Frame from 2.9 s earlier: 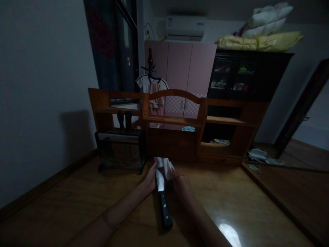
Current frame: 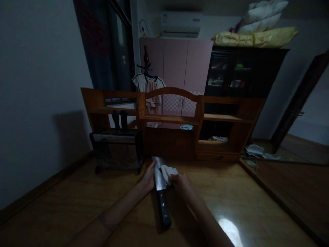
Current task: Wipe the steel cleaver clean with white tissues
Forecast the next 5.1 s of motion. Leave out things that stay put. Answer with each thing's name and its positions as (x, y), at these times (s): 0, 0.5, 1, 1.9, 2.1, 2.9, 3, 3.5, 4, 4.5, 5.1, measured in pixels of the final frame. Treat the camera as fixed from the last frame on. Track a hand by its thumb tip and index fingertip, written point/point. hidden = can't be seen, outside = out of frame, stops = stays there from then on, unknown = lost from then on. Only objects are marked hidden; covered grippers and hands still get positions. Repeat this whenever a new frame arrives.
white tissue: (168, 173) (154, 177) (156, 178) (160, 172) (159, 177) (161, 176) (162, 175) (168, 165) (170, 165) (168, 165) (172, 159)
left hand: (157, 161)/(165, 165) (156, 161)/(165, 166) (155, 161)/(166, 166) (156, 161)/(165, 164) (156, 161)/(165, 165) (155, 160)/(165, 163) (155, 160)/(166, 163) (159, 161)/(169, 161) (160, 160)/(172, 162) stops
right hand: (173, 181)/(168, 183) (164, 185)/(156, 181) (164, 186)/(153, 176) (168, 181)/(159, 169) (163, 187)/(151, 178) (164, 188)/(152, 179) (165, 185)/(154, 177) (173, 176)/(166, 162) (173, 173)/(168, 163) (166, 176)/(160, 164) (172, 170)/(171, 158)

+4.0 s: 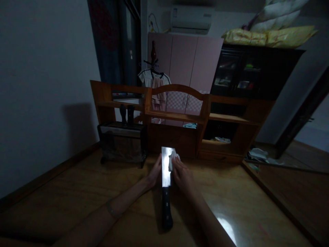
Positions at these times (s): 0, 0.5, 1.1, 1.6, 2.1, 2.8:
steel cleaver with black handle: (167, 181) (166, 184) (167, 184) (167, 184) (168, 188) (168, 189)
left hand: (164, 156)/(175, 159) (164, 157)/(175, 160) (166, 157)/(176, 159) (166, 157)/(177, 160) (168, 159)/(178, 162) (170, 162)/(179, 165)
right hand: (176, 169)/(171, 158) (168, 171)/(164, 159) (175, 166)/(175, 154) (172, 166)/(172, 156) (167, 169)/(166, 157) (171, 167)/(171, 156)

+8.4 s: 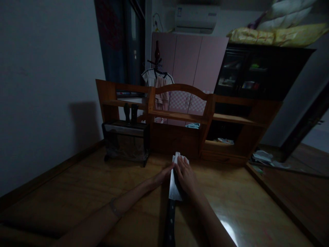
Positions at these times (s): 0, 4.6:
right hand: (176, 166)/(178, 157) (174, 168)/(170, 159)

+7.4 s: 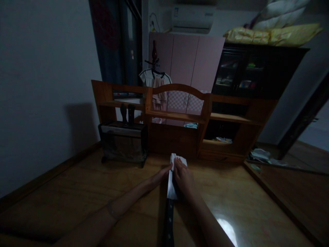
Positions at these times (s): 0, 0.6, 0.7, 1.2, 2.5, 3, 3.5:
right hand: (176, 168)/(174, 159) (176, 168)/(174, 159) (177, 168)/(174, 159) (177, 168)/(175, 159) (180, 165)/(178, 158) (171, 168)/(167, 159) (179, 166)/(177, 156)

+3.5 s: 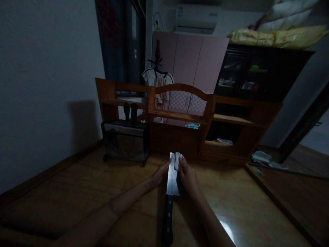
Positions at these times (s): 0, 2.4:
white tissue: (178, 161) (168, 217)
right hand: (181, 166)/(179, 156) outside/(157, 220)

